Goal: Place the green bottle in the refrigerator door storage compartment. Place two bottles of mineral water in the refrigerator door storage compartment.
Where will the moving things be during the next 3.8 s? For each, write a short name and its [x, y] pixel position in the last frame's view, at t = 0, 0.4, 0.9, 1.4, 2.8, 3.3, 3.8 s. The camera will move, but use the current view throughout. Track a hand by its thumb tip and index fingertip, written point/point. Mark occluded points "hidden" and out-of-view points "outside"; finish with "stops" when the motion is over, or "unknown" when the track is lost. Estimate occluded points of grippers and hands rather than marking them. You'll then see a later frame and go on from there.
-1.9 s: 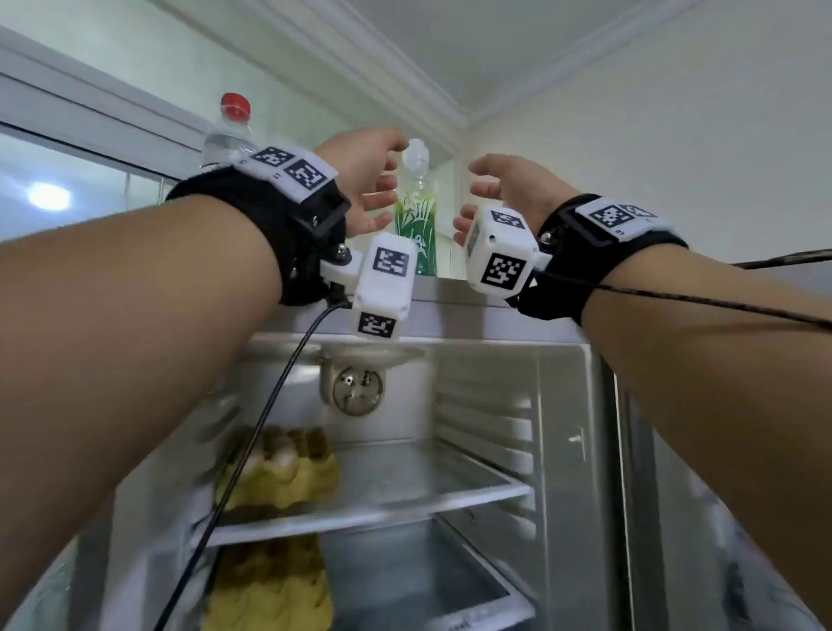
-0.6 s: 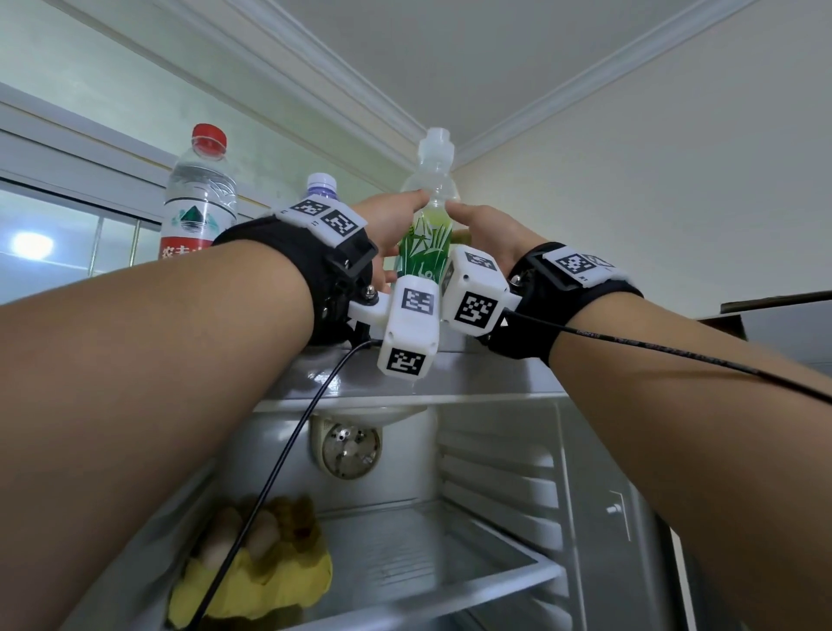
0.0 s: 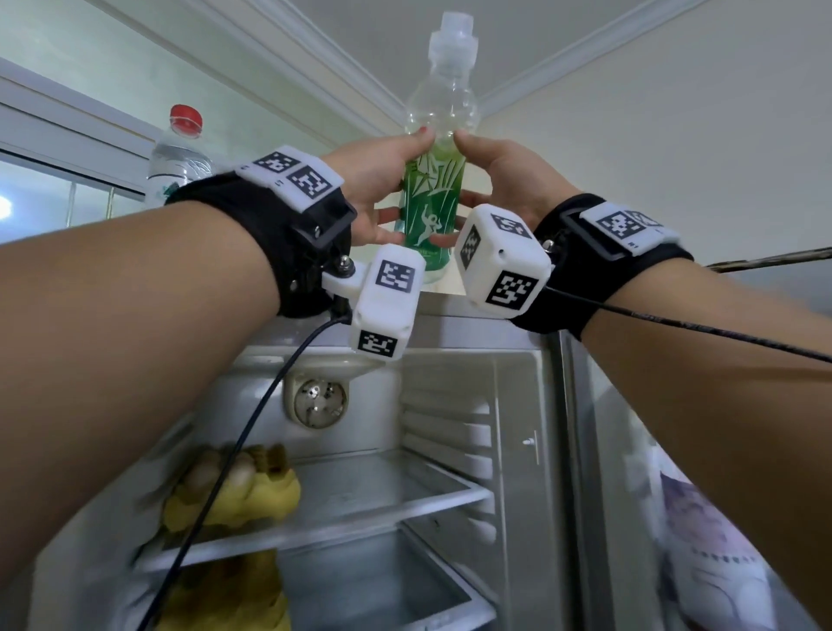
green-label drink bottle: [435, 167] [611, 164] outside outside outside outside outside
left hand: [443, 134]/[445, 167] [622, 131]/[589, 181] outside outside outside outside [390, 232]/[386, 251]
right hand: [444, 147]/[441, 170] [631, 139]/[596, 187] outside outside outside outside [448, 274]/[451, 294]

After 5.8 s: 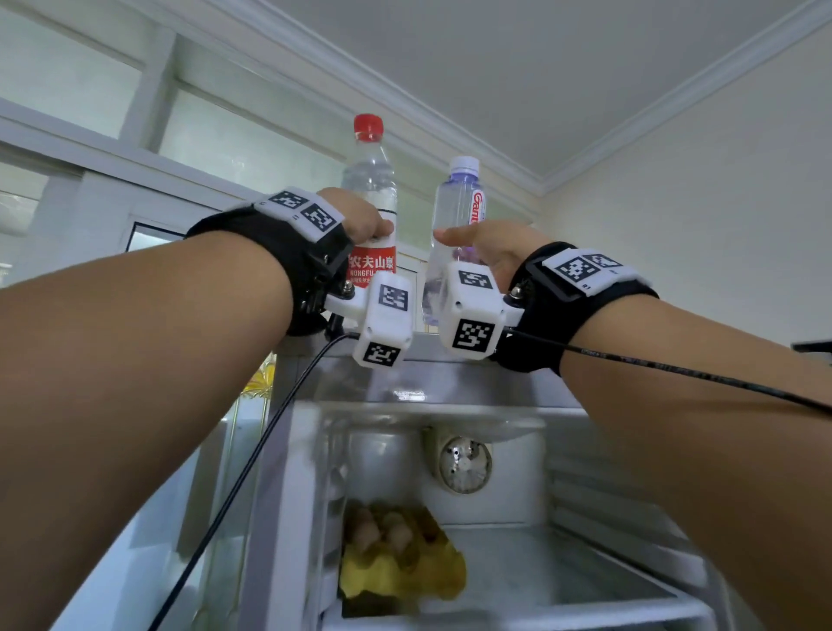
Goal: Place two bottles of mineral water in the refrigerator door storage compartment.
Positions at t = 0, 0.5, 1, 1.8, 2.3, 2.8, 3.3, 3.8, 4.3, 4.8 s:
red-capped water bottle: hidden [527, 190] outside outside outside outside hidden hidden hidden hidden
white-capped Ganten water bottle: [456, 241] [629, 220] outside outside outside outside outside stops
right hand: [422, 240]/[444, 247] [602, 204]/[614, 215] outside outside outside outside unknown

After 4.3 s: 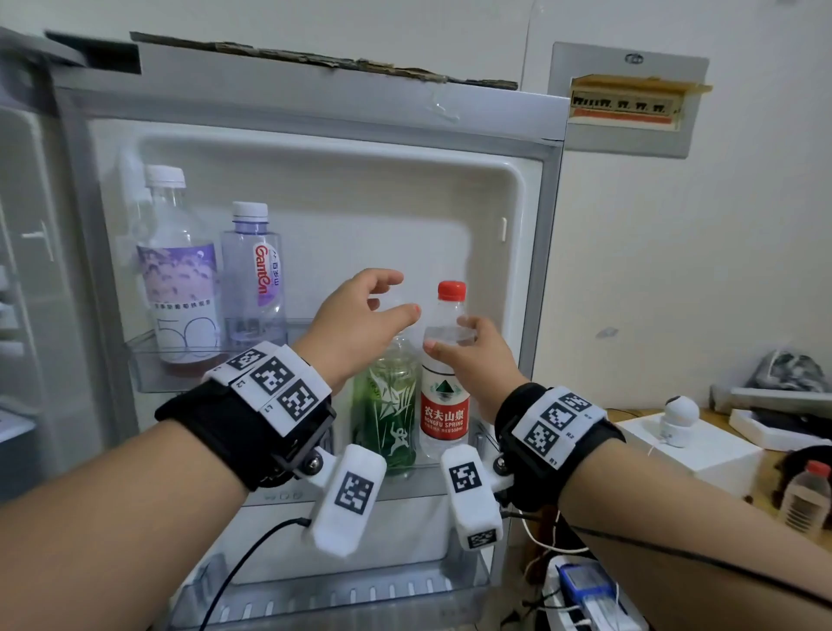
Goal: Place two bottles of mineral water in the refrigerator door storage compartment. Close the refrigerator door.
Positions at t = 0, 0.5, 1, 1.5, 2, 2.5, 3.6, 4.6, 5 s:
red-capped water bottle: [446, 373] [442, 385] [430, 395] [430, 395] [430, 395] [430, 395] [430, 395] hidden hidden
cardboard-covered refrigerator door: [325, 345] [325, 345] [325, 345] [347, 346] [358, 372] [309, 494] hidden hidden outside
left hand: [417, 301]/[402, 269] [427, 314]/[425, 288] [456, 336]/[462, 314] [460, 376]/[470, 355] [465, 425]/[471, 391] [441, 568]/[443, 463] unknown
right hand: [422, 338]/[454, 317] [425, 357]/[460, 331] [523, 304]/[545, 298] [516, 310]/[539, 313] [553, 328]/[560, 328] [592, 412]/[611, 390] unknown

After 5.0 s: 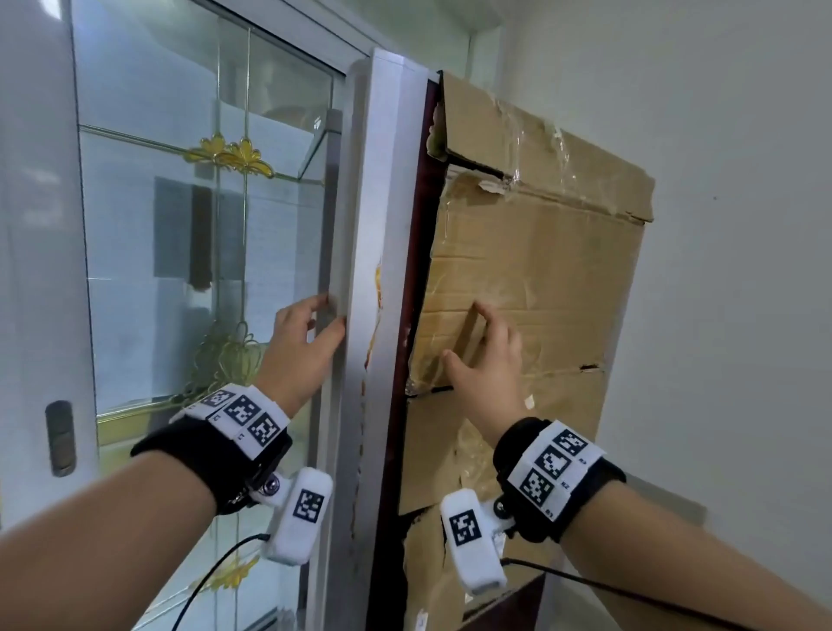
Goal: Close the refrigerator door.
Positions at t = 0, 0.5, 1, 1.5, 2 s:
left hand: [343, 315]/[331, 291] [327, 305]/[305, 289] [322, 304]/[317, 304] [300, 296]/[302, 298] [319, 220]/[339, 246]
right hand: [447, 349]/[475, 297] [429, 347]/[448, 292] [410, 350]/[435, 292] [433, 335]/[444, 293] [501, 268]/[509, 291]

